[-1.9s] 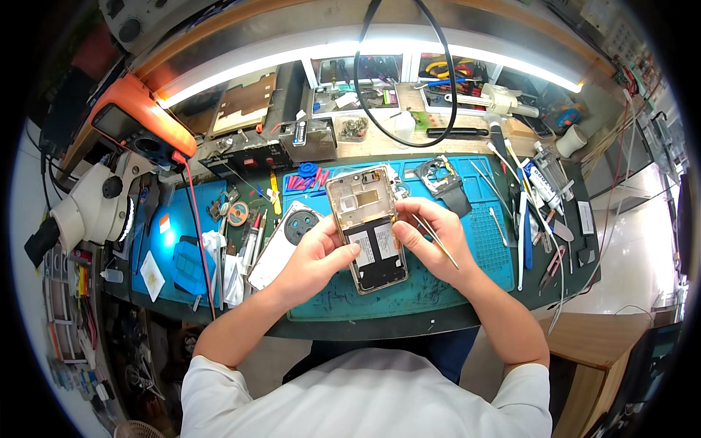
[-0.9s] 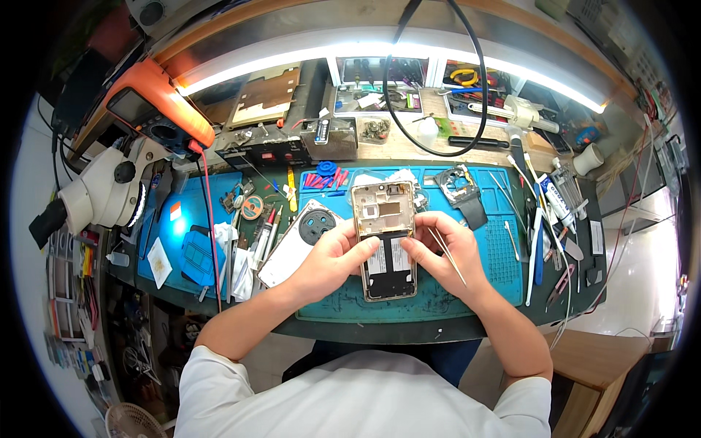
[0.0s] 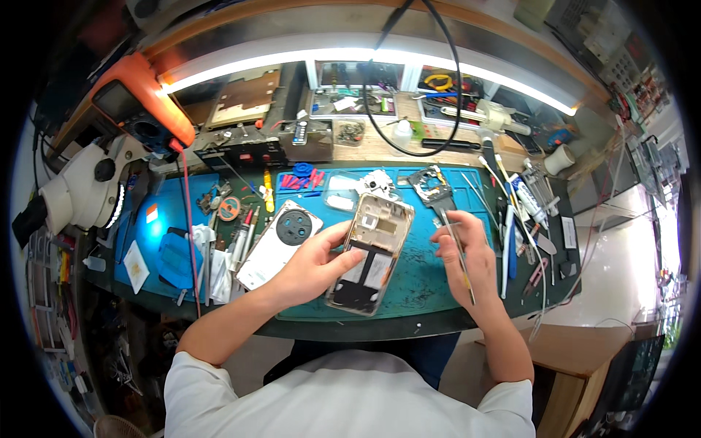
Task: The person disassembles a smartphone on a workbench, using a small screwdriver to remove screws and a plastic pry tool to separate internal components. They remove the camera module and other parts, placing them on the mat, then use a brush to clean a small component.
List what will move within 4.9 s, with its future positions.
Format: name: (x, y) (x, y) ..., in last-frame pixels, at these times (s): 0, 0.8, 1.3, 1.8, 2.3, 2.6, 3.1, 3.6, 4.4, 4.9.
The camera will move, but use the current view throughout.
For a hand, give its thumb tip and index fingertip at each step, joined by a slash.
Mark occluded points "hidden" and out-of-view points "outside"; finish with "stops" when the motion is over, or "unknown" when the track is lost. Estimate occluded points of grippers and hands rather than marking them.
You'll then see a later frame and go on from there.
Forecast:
opened smartphone chassis with battery: (369, 254) (382, 276) (386, 270) (376, 272) stops
metal tweezers: (459, 257) (472, 267) (474, 274) (474, 274) (474, 274) (474, 274) (474, 274) (474, 274) (469, 303) (466, 304)
left hand: (361, 252)/(369, 226) (366, 295)/(374, 254) (354, 300)/(373, 254) (331, 251)/(336, 243) (316, 278)/(319, 261) (304, 246)/(308, 231) (300, 255)/(306, 246) (359, 292)/(373, 274) (367, 302)/(390, 286) (371, 313)/(391, 294)
right hand: (438, 240)/(448, 218) (465, 283)/(470, 258) (500, 266)/(509, 253) (507, 267)/(515, 256) (502, 274)/(509, 263) (509, 264)/(514, 253) (521, 280)/(509, 273) (492, 276)/(502, 261) (445, 295)/(448, 278) (443, 299)/(446, 290)

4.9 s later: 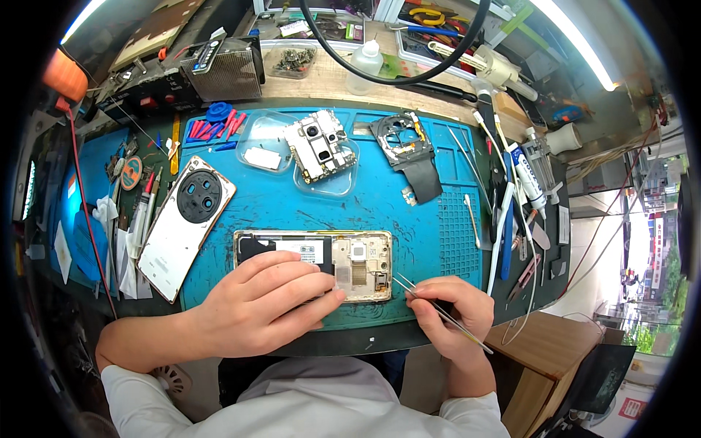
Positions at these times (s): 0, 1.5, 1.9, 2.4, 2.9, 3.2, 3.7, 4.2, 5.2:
metal tweezers: (441, 312) (438, 328) (447, 307) (477, 310) (464, 183) (464, 191) (465, 194) (462, 189) (460, 189)
left hand: (310, 318)/(336, 298) (325, 323)/(367, 310) (315, 331)/(349, 321) (310, 327)/(345, 320) (312, 332)/(354, 322) (310, 332)/(348, 320) (305, 328)/(340, 315) (283, 303)/(306, 292) (261, 257)/(282, 241)
right hand: (410, 303)/(415, 291) (406, 308)/(409, 302) (421, 293)/(424, 289) (450, 272)/(450, 247) (440, 149)/(449, 130) (440, 159)/(449, 137) (442, 160)/(450, 138) (439, 163)/(447, 140) (436, 164)/(444, 138)

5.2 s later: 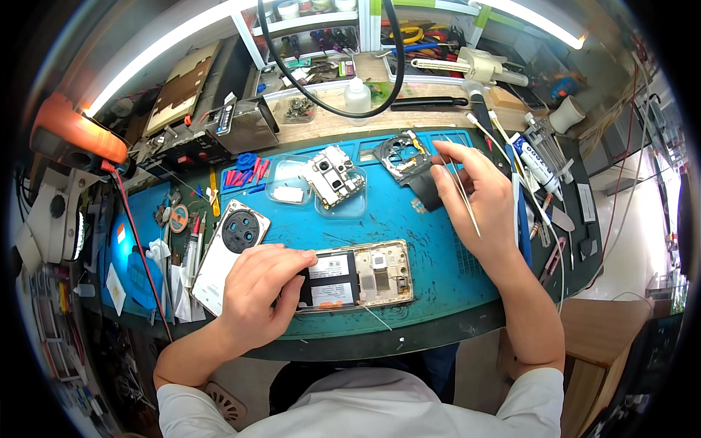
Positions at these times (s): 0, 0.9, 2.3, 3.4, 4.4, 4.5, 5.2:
metal tweezers: (460, 189) (459, 192) (456, 211) stops
left hand: (297, 276)/(310, 259) (320, 298)/(325, 257) (292, 222)/(271, 232) (321, 275)/(336, 234) (323, 267)/(336, 226) (323, 265)/(336, 225) (346, 210)/(336, 148)
right hand: (436, 171)/(438, 146) (435, 172)/(435, 144) (481, 142)/(474, 159) (275, 8)/(287, 3) (313, 16)/(313, 2) (309, 21)/(312, 8) (356, 204)/(341, 166)

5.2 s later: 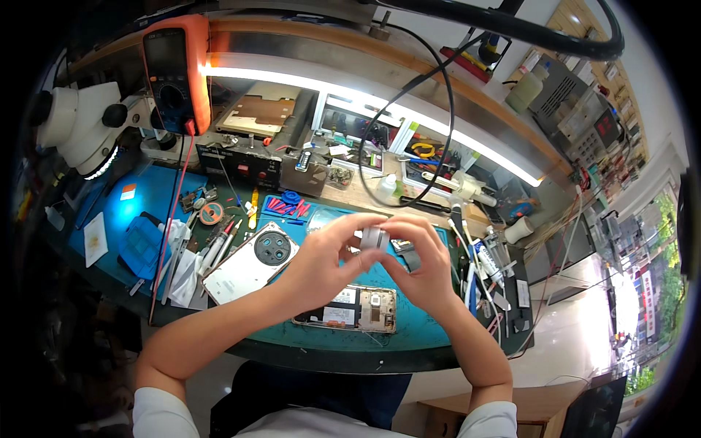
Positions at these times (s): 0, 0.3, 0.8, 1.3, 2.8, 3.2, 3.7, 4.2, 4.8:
small jar of dark paste: (370, 240) (373, 256) (362, 278) (353, 298) (360, 274) (362, 282) (355, 278) (348, 269) (341, 274)
small white jar lid: (383, 240) (384, 258) (369, 278) (363, 301) (423, 238) (419, 242) stops
left hand: (378, 255)/(379, 216) (373, 264)/(370, 249) (359, 261)/(357, 289) (349, 269)/(350, 300) (362, 295)/(369, 266) (356, 302)/(371, 277) (342, 298)/(357, 268) (337, 285)/(345, 256) (328, 292)/(335, 269)
right hand: (378, 256)/(385, 228) (369, 276)/(378, 243) (345, 281)/(366, 272) (341, 308)/(355, 282) (418, 251)/(424, 227) (424, 246)/(432, 223) (527, 268)/(531, 252) (483, 264)/(484, 259) (471, 260)/(471, 256)

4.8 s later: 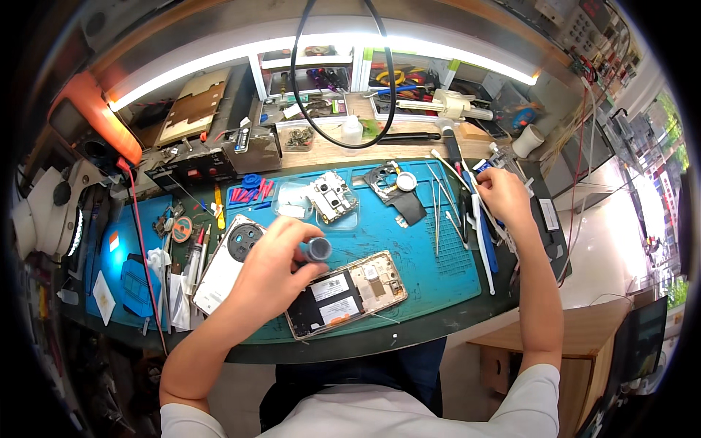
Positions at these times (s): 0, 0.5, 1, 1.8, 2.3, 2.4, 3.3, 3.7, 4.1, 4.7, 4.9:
phone motherboard with cameras: (332, 196) (332, 196) (332, 196) (290, 177) (253, 178) (242, 170) (257, 187) (271, 250) (379, 337) (408, 240) (336, 227)
small silver metal shield plate: (291, 210) (291, 210) hidden hidden (293, 214) (294, 214) (343, 214) (396, 254) (451, 275) (459, 290) (449, 293)
left hand: (318, 269)/(318, 242) (317, 275)/(321, 240) (335, 220)/(313, 154) (291, 202)/(267, 128) (245, 198)/(236, 159) (220, 182)/(242, 158) (216, 180)/(272, 184) (259, 248)/(271, 191) (387, 366)/(379, 310) (401, 271)/(398, 169) (332, 261)/(331, 171)
right hand: (481, 187)/(480, 181) (489, 189)/(492, 180) (476, 168)/(480, 160) (396, 181)/(397, 172) (306, 216)/(315, 202) (308, 219)/(318, 207) (356, 212)/(347, 209) (407, 248)/(399, 243) (462, 272)/(456, 267) (467, 287)/(462, 279) (457, 288)/(452, 281)

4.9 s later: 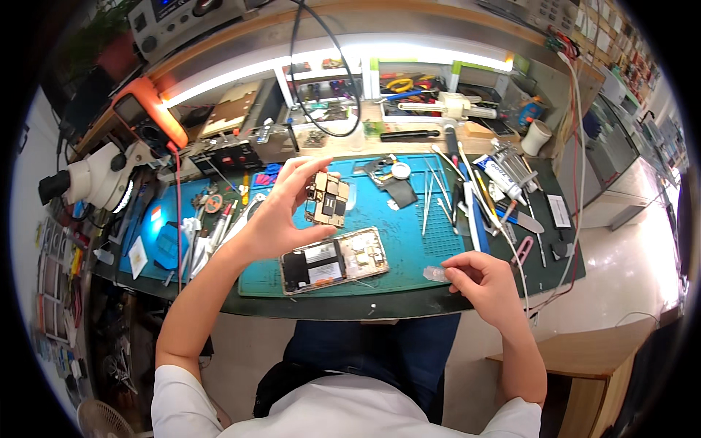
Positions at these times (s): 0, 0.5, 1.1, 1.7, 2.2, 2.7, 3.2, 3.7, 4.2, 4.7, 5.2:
phone motherboard with cameras: (328, 199) (305, 180) (315, 190) stops
small silver metal shield plate: (436, 274) (428, 269) (428, 265) (422, 271) (422, 271) (421, 274) (422, 277) stops
gold-handled craft knife: (484, 191) (484, 191) (484, 191) (484, 191) (483, 189) (512, 215) (445, 291) (440, 292) (447, 290) stops
left hand: (327, 232)/(328, 156) (310, 194)/(295, 142) (311, 215)/(305, 156) (292, 223)/(292, 179) (413, 289)/(428, 259) (400, 310)/(402, 279) (398, 311)/(401, 285) (395, 314)/(403, 286) stops
right hand: (448, 272)/(444, 267) (442, 269)/(438, 261) (440, 264)/(437, 258) (524, 241)/(523, 229) (492, 204)/(494, 195) (523, 219)/(517, 190) (443, 307)/(438, 294) (447, 311)/(437, 297) stops

